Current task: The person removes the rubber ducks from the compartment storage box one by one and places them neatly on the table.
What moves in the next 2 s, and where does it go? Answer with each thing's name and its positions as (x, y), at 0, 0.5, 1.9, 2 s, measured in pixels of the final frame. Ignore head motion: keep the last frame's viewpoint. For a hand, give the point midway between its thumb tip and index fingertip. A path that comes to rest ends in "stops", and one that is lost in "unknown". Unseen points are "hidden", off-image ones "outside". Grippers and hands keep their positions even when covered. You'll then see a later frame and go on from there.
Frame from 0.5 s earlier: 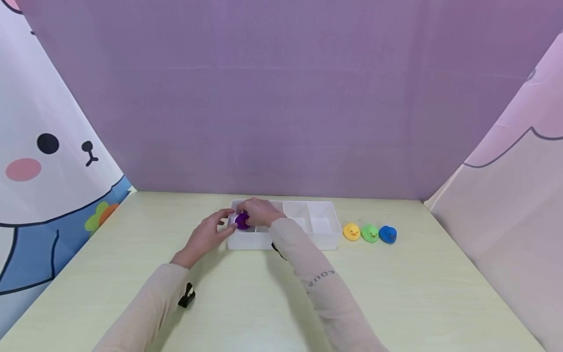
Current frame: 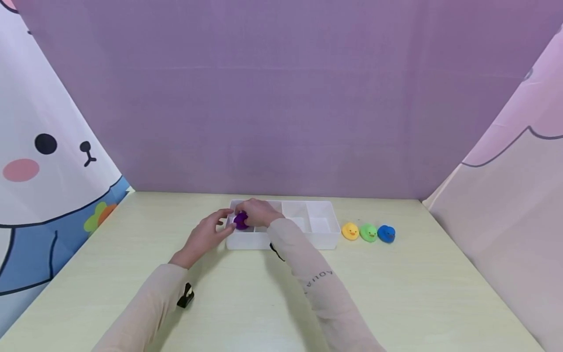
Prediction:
purple rubber duck: (242, 222) (241, 221) (245, 209) (245, 208)
right hand: (239, 220) (239, 220) (242, 210) (243, 209)

